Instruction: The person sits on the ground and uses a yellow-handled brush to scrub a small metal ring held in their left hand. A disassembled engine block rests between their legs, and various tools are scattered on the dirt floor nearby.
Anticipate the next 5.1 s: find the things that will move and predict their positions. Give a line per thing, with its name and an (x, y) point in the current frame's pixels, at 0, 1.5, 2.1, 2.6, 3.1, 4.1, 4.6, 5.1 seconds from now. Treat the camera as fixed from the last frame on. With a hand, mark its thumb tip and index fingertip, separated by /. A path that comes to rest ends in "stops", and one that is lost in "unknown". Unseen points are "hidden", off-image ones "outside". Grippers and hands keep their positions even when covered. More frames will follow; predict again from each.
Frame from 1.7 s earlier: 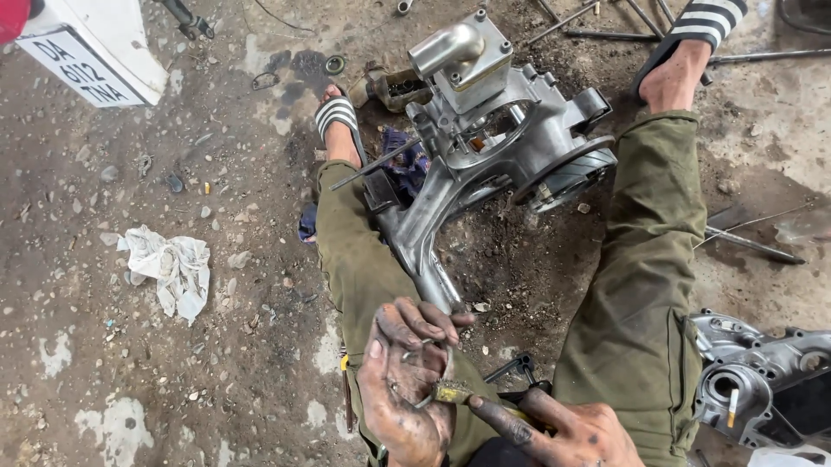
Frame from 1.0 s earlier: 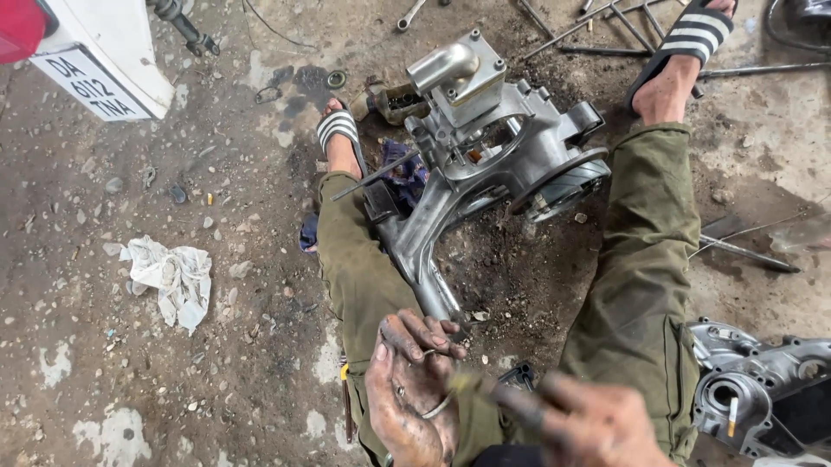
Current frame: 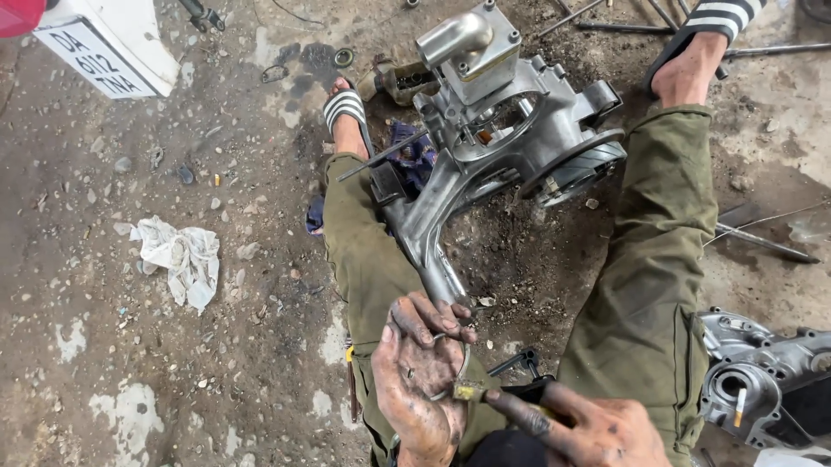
yellow-handled wire brush: (506, 403) (512, 402) (520, 387) (507, 403) (519, 367) (516, 380) (524, 371) (503, 398)
left hand: (388, 333)/(428, 346) (392, 329)/(429, 349) (399, 327)/(438, 344) (385, 324)/(428, 347) (399, 314)/(435, 340) (396, 312)/(434, 336) (381, 321)/(432, 340) (381, 317)/(426, 341)
right hand: (530, 438)/(495, 393) (537, 442)/(506, 395) (551, 416)/(528, 383) (541, 425)/(500, 396) (554, 392)/(514, 357) (548, 417)/(506, 383) (552, 408)/(520, 374) (537, 419)/(519, 378)

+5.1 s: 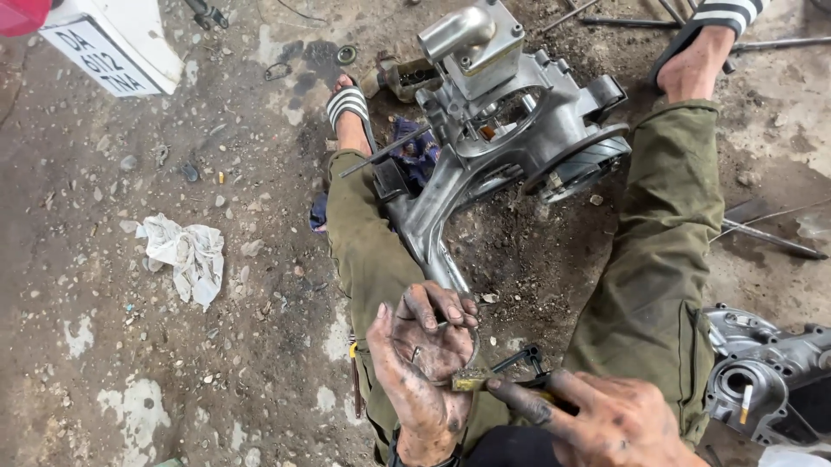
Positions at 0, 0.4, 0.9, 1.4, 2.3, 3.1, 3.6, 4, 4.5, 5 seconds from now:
yellow-handled wire brush: (508, 389) (505, 384) (523, 356) (514, 368) (531, 347) (528, 358) (526, 366) (530, 367) (527, 373) (548, 353)
left hand: (384, 308)/(430, 331) (382, 307)/(427, 331) (388, 305)/(430, 334) (403, 294)/(441, 314) (422, 292)/(452, 327) (404, 298)/(444, 323) (405, 306)/(447, 327) (398, 306)/(437, 332) (382, 313)/(420, 333) (373, 311)/(411, 317)
right hand: (542, 410)/(523, 369) (544, 405)/(514, 368) (567, 384)/(520, 355) (560, 397)/(517, 348) (564, 378)/(526, 345) (568, 385)/(517, 355) (558, 393)/(520, 365) (569, 399)/(525, 371) (569, 400)/(542, 373) (574, 374)/(541, 345)

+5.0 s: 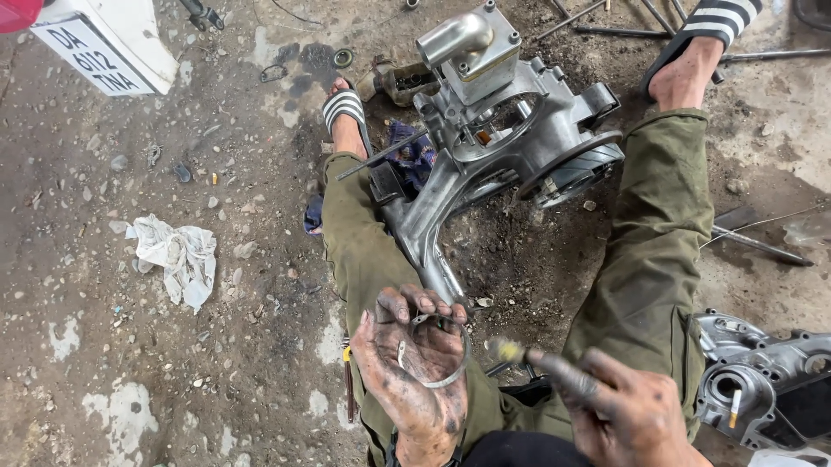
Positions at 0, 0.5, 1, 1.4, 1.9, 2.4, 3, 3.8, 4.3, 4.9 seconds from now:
yellow-handled wire brush: (540, 362) (519, 311) (514, 310) (506, 291) (491, 310) (484, 324) (487, 319) (483, 335) (485, 334) (494, 327)
small open metal ring: (434, 352) (456, 351) (492, 361) (455, 321) (470, 317) (470, 324) (462, 329) (464, 331) (469, 330) (481, 327)
left hand: (367, 318)/(405, 324) (417, 353)/(417, 343) (448, 343)/(508, 325) (425, 316)/(468, 274) (414, 319)/(499, 290) (412, 329)/(499, 285) (406, 331)/(487, 280) (399, 346)/(494, 283) (402, 342)/(496, 279) (389, 323)/(498, 275)
right hand: (566, 383)/(534, 354) (480, 350)/(484, 292) (516, 340)/(499, 301) (527, 320)/(514, 285) (511, 360)/(510, 352) (509, 356)/(501, 335) (513, 369)/(506, 352) (529, 385)/(500, 366) (522, 377)/(503, 352) (529, 374)/(509, 341)

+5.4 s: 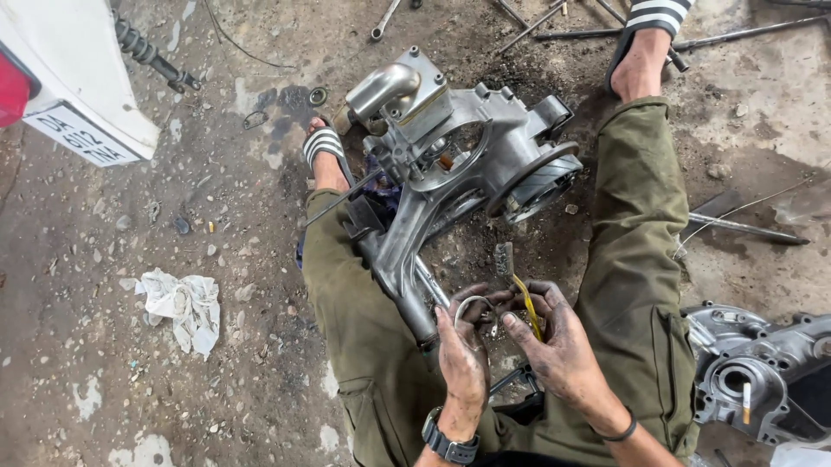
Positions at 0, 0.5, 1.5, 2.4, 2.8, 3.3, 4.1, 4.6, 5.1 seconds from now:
yellow-handled wire brush: (522, 292) (552, 256) (557, 259) (571, 258) (571, 256) (810, 135) (508, 275) (511, 270) (520, 242)
small open metal ring: (475, 320) (508, 276) (518, 277) (533, 273) (531, 272) (671, 129) hidden hidden (505, 275)
left hand: (435, 307)/(485, 285) (473, 256)/(484, 236) (476, 161)/(443, 147) (240, 120)/(290, 105) (351, 68)/(393, 85) (381, 89)/(393, 87) (491, 197)/(444, 158) (506, 262)/(486, 242) (491, 273)/(482, 260)
right hand: (505, 317)/(508, 290) (532, 276)/(537, 267) (539, 277)/(544, 273) (555, 274)/(560, 271) (555, 275)/(557, 274) (732, 150)/(763, 151) (528, 296)/(523, 284) (527, 290)/(526, 277) (523, 268)/(539, 270)

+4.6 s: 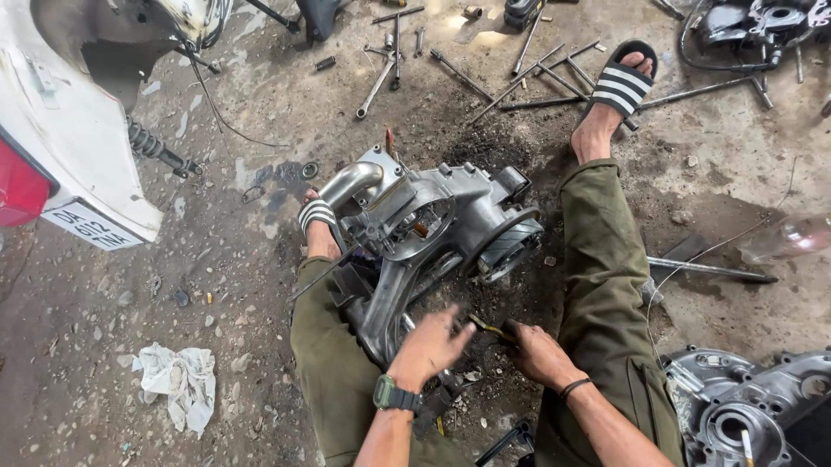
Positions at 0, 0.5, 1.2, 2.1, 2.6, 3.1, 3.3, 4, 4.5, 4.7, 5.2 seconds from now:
yellow-handled wire brush: (492, 330) (496, 303) (507, 302) (466, 360) (429, 389) (420, 421) (414, 430) (432, 437) (448, 436) (446, 431) (453, 413)
small open metal ring: hidden (484, 336) (487, 324) (434, 399) (415, 396) (420, 405) (417, 405) (390, 418) (371, 420) (368, 417) (362, 428)
left hand: (478, 327)/(461, 306) (471, 335)/(463, 322) (479, 332)/(472, 340) (404, 408)/(444, 378) (386, 389)/(418, 368) (353, 416)/(427, 387) (350, 420)/(425, 384) (324, 424)/(390, 390) (309, 418)/(366, 391) (311, 413)/(361, 396) (319, 410)/(353, 405)
right hand: (509, 348)/(507, 335) (500, 328)/(515, 329) (501, 321)/(502, 324) (456, 388)/(451, 375) (450, 413)/(448, 404) (440, 441)/(434, 427) (436, 447)/(430, 430) (454, 453)/(459, 447) (473, 452)/(481, 451) (475, 451)/(483, 451) (476, 458)/(481, 455)

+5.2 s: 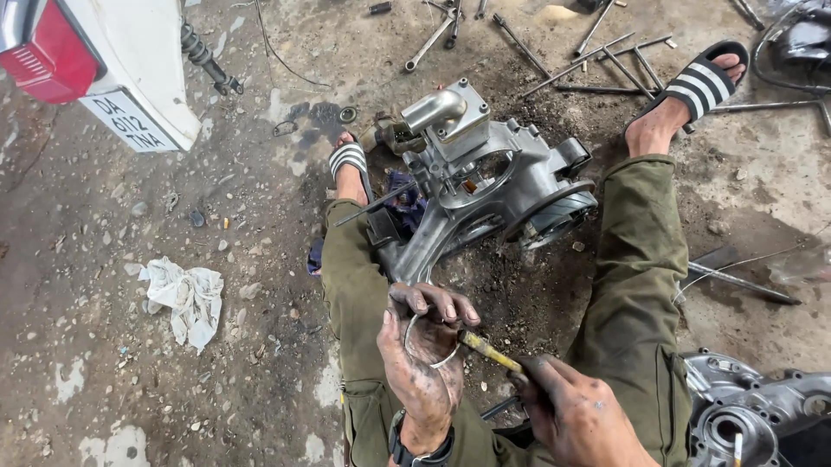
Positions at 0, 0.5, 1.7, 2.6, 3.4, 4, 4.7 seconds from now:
yellow-handled wire brush: (495, 354) (494, 396) (501, 427) (508, 414) (498, 430) (498, 424) (498, 432)
small open metal ring: (432, 337) (434, 349) (447, 375) (445, 386) (451, 381) (446, 402) (434, 415)
left hand: (393, 312)/(425, 315) (395, 322)/(428, 331) (412, 346)/(438, 352) (411, 350)/(440, 358) (412, 353)/(441, 358) (414, 391)/(432, 383) (402, 416)/(414, 404)
right hand: (514, 398)/(518, 397) (530, 425)/(524, 410) (531, 453)/(535, 444) (531, 453)/(527, 434) (527, 456)/(527, 440) (532, 463)/(521, 430) outside/(522, 443)

